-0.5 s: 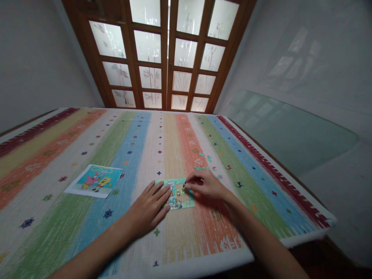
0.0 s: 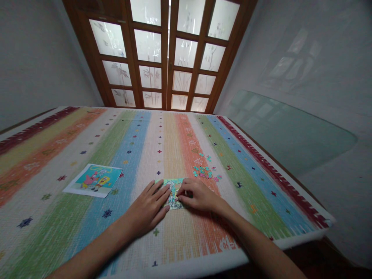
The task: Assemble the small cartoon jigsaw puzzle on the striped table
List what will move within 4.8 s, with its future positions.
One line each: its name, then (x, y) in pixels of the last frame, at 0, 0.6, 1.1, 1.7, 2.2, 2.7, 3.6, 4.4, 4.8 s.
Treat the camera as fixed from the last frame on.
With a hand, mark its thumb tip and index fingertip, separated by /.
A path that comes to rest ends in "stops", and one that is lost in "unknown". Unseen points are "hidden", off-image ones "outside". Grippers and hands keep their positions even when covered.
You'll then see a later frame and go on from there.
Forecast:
left hand: (168, 206)/(173, 193) (168, 207)/(175, 195) (166, 207)/(180, 200) (165, 207)/(180, 200) (164, 208)/(179, 201) (166, 207)/(180, 200) (171, 210)/(184, 199) stops
right hand: (179, 199)/(177, 200) (178, 201)/(177, 201) (183, 195)/(181, 195) (181, 199)/(181, 199) (181, 198)/(181, 199) (182, 198)/(181, 200) (183, 199)/(182, 202) stops

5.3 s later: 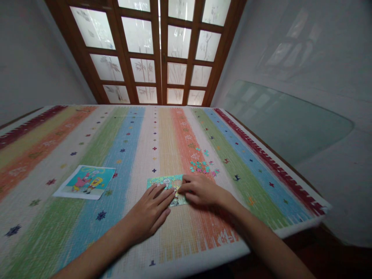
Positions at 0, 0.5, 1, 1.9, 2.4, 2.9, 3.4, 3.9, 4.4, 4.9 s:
small yellow and turquoise jigsaw piece: (199, 164) (199, 164) (199, 164) (178, 191) (177, 190) (178, 192) (179, 191) stops
small turquoise patterned jigsaw piece: hidden hidden hidden hidden hidden hidden (199, 167) (199, 166) (200, 167) (185, 191)
left hand: (169, 209)/(180, 194) (167, 209)/(176, 196) (167, 210)/(175, 196) (172, 218)/(180, 203) (172, 219)/(180, 204) (172, 218)/(180, 203) (173, 220)/(181, 203) (178, 222)/(182, 203) (179, 220)/(185, 198) (178, 218)/(184, 199)
right hand: (186, 193)/(182, 196) (201, 165)/(201, 166) (201, 165)/(202, 166) (181, 193)/(177, 195) (180, 190)/(177, 192) (181, 195)/(181, 196) (183, 195)/(180, 198) (201, 168)/(199, 170) (200, 168)/(201, 168) (187, 193)/(187, 194)

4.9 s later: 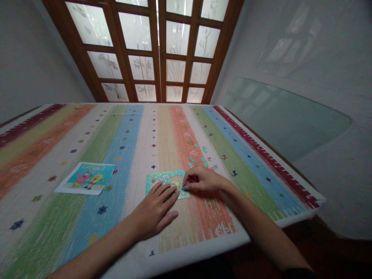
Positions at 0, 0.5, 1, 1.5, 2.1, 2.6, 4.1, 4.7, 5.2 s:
left hand: (177, 212)/(183, 194) (176, 212)/(183, 195) (176, 212)/(184, 194) (178, 212)/(185, 192) (178, 211)/(183, 194) (179, 212)/(184, 194) (171, 207)/(179, 195) stops
right hand: (186, 189)/(185, 189) (185, 189)/(183, 190) (185, 189)/(184, 189) (183, 188)/(183, 189) (186, 188)/(189, 187) (187, 187)/(190, 186) (185, 188)/(192, 187) (184, 188)/(191, 189) (215, 161)/(215, 164)

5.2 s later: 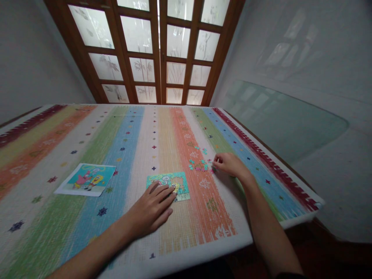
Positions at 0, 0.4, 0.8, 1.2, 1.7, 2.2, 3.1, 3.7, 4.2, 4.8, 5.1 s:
small turquoise jigsaw piece: (191, 167) (191, 167) (191, 167) (190, 166) (191, 168) (186, 173) (180, 182) stops
left hand: (170, 208)/(178, 197) (170, 209)/(178, 197) (170, 208)/(178, 197) (171, 211)/(178, 197) (171, 214)/(180, 204) (179, 220)/(183, 206) (178, 223)/(181, 206) (178, 223)/(182, 206) (172, 214)/(181, 200) stops
right hand: (215, 163)/(215, 166) (213, 165)/(213, 167) (201, 166)/(201, 168) (192, 169)/(188, 166) (192, 171)/(190, 168) (186, 176)/(186, 176) (182, 183)/(181, 184) (182, 184)/(181, 184) (182, 186)/(180, 184) (209, 155)/(210, 156) (205, 154)/(206, 156)

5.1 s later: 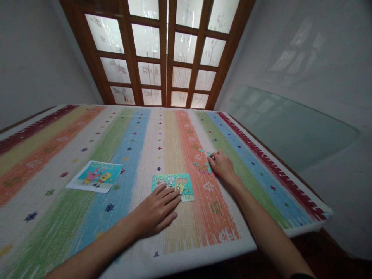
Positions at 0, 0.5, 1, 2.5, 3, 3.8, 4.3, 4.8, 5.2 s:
small turquoise jigsaw piece: (208, 155) (209, 160) (188, 172) (181, 177) (181, 179) stops
right hand: (209, 157)/(210, 160) (211, 161)/(211, 163) (188, 174)/(185, 173) (183, 178)/(180, 180) (183, 183)/(182, 182) (181, 183)/(181, 183) (200, 165)/(198, 166) (207, 166)/(207, 168) (207, 166)/(207, 166)

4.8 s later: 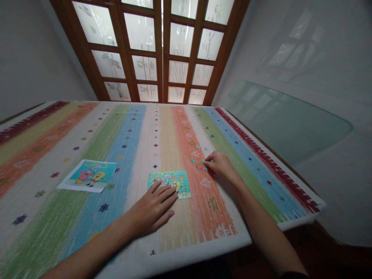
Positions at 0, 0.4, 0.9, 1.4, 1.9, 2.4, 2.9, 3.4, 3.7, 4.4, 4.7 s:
small turquoise jigsaw piece: (203, 160) (203, 161) (188, 166) (182, 175) (182, 177) (184, 173) (181, 176) stops
left hand: (172, 210)/(180, 199) (174, 211)/(180, 200) (174, 211)/(179, 198) (174, 211)/(180, 199) (173, 211)/(180, 198) (173, 211)/(180, 199) (173, 211)/(180, 198) (173, 211)/(180, 198) (171, 208)/(179, 195) (163, 195)/(164, 176) (162, 195)/(164, 176)
right hand: (204, 162)/(204, 165) (204, 163)/(204, 162) (189, 167)/(188, 168) (183, 177)/(181, 178) (183, 178)/(184, 179) (189, 174)/(184, 176) (188, 178)/(179, 179) (188, 182)/(178, 184) stops

